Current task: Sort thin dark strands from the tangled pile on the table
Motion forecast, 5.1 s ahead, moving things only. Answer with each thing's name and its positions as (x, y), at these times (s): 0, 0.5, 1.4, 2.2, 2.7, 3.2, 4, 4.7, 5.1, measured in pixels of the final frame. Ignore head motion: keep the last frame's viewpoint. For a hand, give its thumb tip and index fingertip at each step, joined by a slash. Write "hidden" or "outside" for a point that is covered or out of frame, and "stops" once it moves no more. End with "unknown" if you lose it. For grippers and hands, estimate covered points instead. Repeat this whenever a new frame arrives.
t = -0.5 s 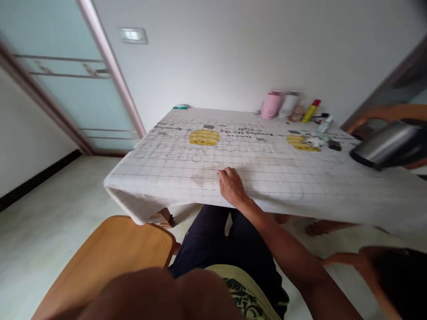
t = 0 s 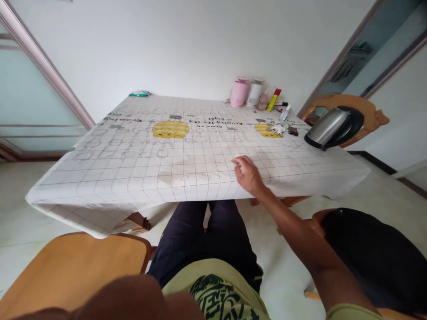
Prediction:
thin dark strand: hidden hidden (253, 177) (214, 186) (198, 194) (196, 201) (198, 198) stops
right hand: (238, 164)/(230, 161) (282, 145)/(283, 146) (253, 181)/(251, 174) (217, 180)/(216, 185) (198, 189)/(202, 197) (195, 192)/(197, 199) (206, 196)/(203, 195) (210, 194)/(201, 193) (208, 194)/(200, 193)

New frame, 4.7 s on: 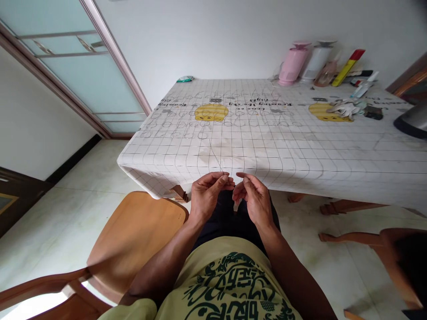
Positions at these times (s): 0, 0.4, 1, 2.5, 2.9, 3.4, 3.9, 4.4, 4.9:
thin dark strand: (234, 179) (235, 180) (231, 180) (229, 182) (230, 183) (228, 180) (231, 182) (229, 182) (233, 187)
left hand: (229, 176)/(229, 176) (230, 178)/(232, 180) (226, 178)/(229, 178) (227, 186)/(229, 179) (228, 189)/(233, 185) (227, 182)/(227, 176) (229, 187)/(230, 178) (227, 184)/(232, 184) (236, 191)/(237, 196)
right hand: (246, 177)/(236, 175) (244, 176)/(236, 175) (240, 181)/(231, 175) (236, 186)/(227, 183) (236, 188)/(229, 192) (232, 183)/(226, 178) (236, 184)/(228, 178) (234, 185)/(226, 180) (235, 179)/(230, 174)

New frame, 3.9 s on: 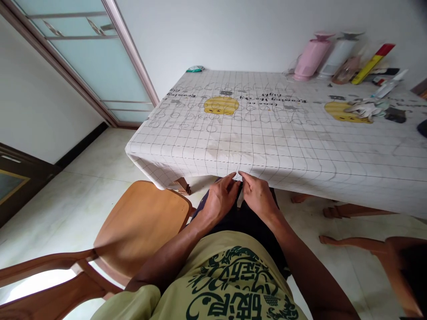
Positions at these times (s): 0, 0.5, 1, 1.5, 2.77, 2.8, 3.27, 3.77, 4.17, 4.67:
thin dark strand: (238, 177) (237, 177) (241, 183) (241, 182) (243, 184) (244, 184) (250, 148) (230, 129) (230, 128) hidden
left hand: (237, 183)/(237, 173) (235, 179)/(239, 179) (244, 186)/(244, 191) (243, 190)/(241, 195) (241, 184)/(241, 188) (241, 184)/(241, 188) (234, 191)/(235, 196) (229, 199)/(230, 201) (229, 200)/(231, 202) (230, 202)/(230, 204)
right hand: (244, 180)/(235, 173) (242, 181)/(233, 175) (244, 175)/(239, 169) (250, 171)/(246, 169) (246, 183)/(251, 197) (246, 183)/(252, 197) (245, 145)/(253, 158) (229, 127)/(231, 131) (230, 126)/(232, 132) (264, 141)/(268, 149)

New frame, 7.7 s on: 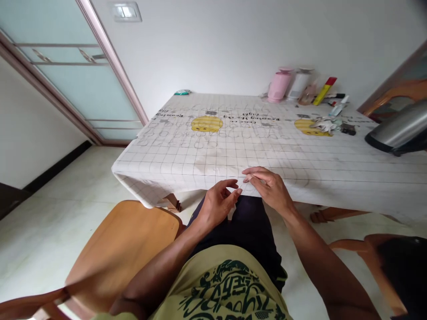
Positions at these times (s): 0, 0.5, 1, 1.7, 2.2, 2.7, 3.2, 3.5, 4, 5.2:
thin dark strand: (242, 180) (230, 182) (229, 193) (233, 194) (230, 192) (230, 192) (229, 192) (229, 191) (228, 187) (227, 188)
left hand: (241, 190)/(238, 184) (229, 189)/(230, 185) (224, 186)/(226, 187) (228, 191)/(229, 192) (227, 192)/(226, 189) (224, 191)/(224, 186) (224, 189)/(224, 188) (225, 187)/(225, 187) (225, 184)/(224, 184) (224, 184)/(222, 180)
right hand: (250, 176)/(245, 184) (236, 181)/(230, 181) (235, 205)/(232, 194) (243, 189)/(239, 190) (240, 189)/(236, 184) (238, 192)/(233, 184) (233, 189)/(233, 183) (232, 189)/(232, 181) (235, 185)/(231, 175) (232, 190)/(227, 180)

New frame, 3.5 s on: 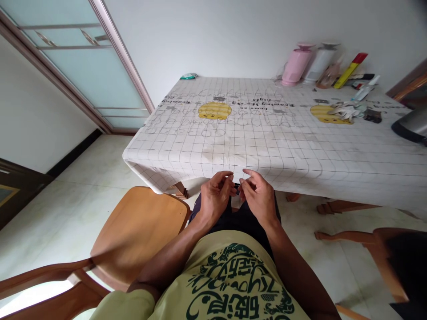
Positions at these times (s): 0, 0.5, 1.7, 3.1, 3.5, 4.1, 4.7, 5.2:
left hand: (233, 175)/(234, 175) (233, 172)/(232, 172) (232, 172)/(230, 168) (236, 180)/(236, 187) (234, 179)/(234, 174) (235, 183)/(235, 175) (236, 186)/(237, 178) (236, 182)/(237, 181)
right hand: (240, 178)/(240, 170) (244, 174)/(239, 164) (240, 178)/(235, 169) (241, 186)/(230, 174) (244, 180)/(239, 174) (244, 179)/(237, 179) stops

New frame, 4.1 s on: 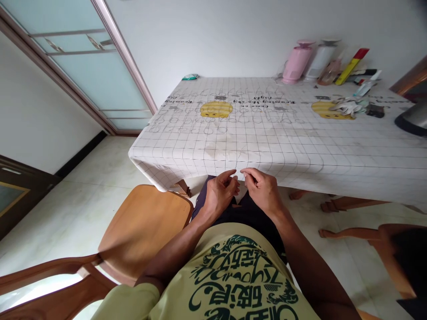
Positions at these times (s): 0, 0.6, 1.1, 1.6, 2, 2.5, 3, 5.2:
thin dark strand: (239, 174) (239, 175) (240, 174) (243, 179) (255, 157) (243, 130) (239, 128) hidden
left hand: (238, 177)/(237, 171) (238, 180)/(239, 173) (239, 176)/(240, 176) (237, 172)/(235, 171) (227, 179)/(226, 178) (225, 187)/(226, 185) (225, 188)/(226, 185) (234, 203)/(236, 202)
right hand: (246, 173)/(240, 174) (247, 175)/(239, 176) (245, 177)/(240, 175) (247, 177)/(247, 185) (256, 151)/(257, 160) (242, 127)/(243, 132) (238, 127)/(240, 132) unknown

